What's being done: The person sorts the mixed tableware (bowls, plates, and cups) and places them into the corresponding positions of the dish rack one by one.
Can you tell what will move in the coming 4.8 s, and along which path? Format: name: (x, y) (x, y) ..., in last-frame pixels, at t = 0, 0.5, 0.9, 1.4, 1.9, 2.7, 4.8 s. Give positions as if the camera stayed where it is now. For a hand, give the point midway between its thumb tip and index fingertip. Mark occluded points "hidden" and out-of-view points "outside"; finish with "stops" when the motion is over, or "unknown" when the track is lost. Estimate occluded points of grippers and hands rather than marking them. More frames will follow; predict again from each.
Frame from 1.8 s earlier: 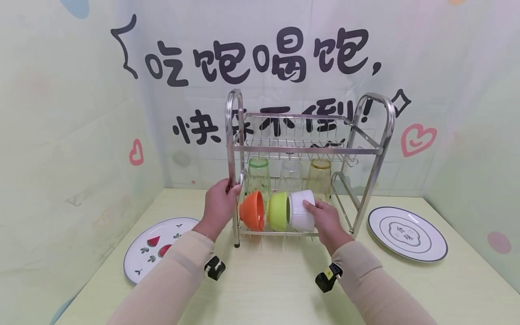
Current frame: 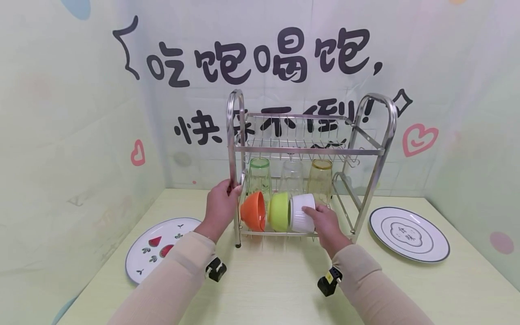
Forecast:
left hand: (234, 188) (233, 190) (230, 195) (213, 201) (198, 206) (156, 222) (121, 269)
right hand: (297, 208) (297, 208) (299, 207) (300, 209) (305, 209) (311, 221) (298, 257)

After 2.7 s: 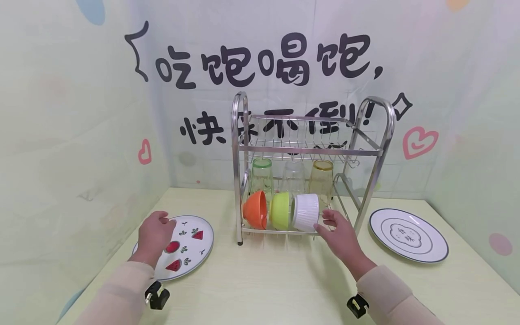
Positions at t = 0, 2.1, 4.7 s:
left hand: (162, 218) (127, 263) unknown
right hand: (311, 219) (298, 254) (299, 252)

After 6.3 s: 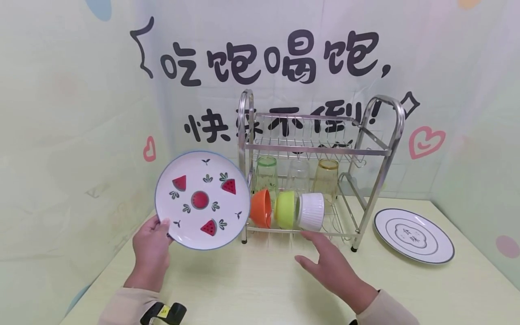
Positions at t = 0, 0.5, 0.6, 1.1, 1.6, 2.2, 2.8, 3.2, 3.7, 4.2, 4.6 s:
watermelon-patterned plate: (201, 200) (226, 205) (231, 206) (253, 208) (271, 208) (281, 209) (287, 210) (293, 208) (304, 203) (321, 183) (335, 159)
left hand: (158, 215) (178, 212) (183, 211) (206, 209) (223, 205) (234, 204) (241, 204) (247, 203) (241, 191) (231, 177) (237, 171)
right hand: (291, 245) (285, 241) (284, 238) (283, 223) (294, 217) (304, 211) (313, 212) (319, 211) (332, 204) (350, 185) (367, 161)

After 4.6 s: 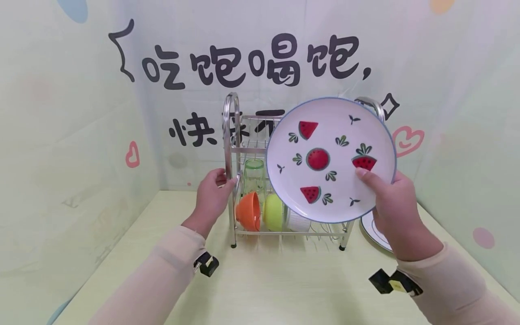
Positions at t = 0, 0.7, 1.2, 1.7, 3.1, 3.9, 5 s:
watermelon-patterned plate: (320, 160) (336, 114) (345, 91) (343, 91) (338, 104) (337, 113) (337, 118)
left hand: (224, 175) (228, 177) (229, 179) (229, 181) stops
right hand: (351, 161) (371, 117) (372, 93) (362, 91) (347, 102) (344, 112) (344, 116)

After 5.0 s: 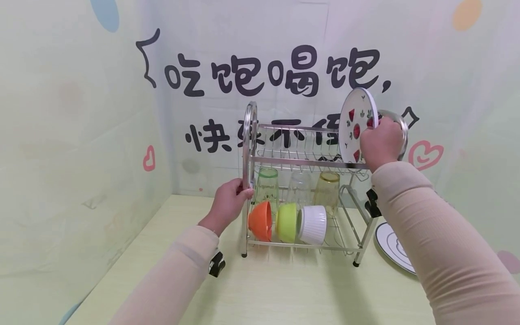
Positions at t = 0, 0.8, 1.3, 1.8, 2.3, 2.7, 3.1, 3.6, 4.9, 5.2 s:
left hand: (246, 191) (246, 190) (246, 191) (246, 190) (245, 190) (245, 189) (242, 187) (234, 194) (237, 216) (236, 220)
right hand: (365, 128) (367, 127) (366, 129) (369, 129) (367, 132) (367, 134) (366, 135) (368, 142) (379, 194) (384, 201)

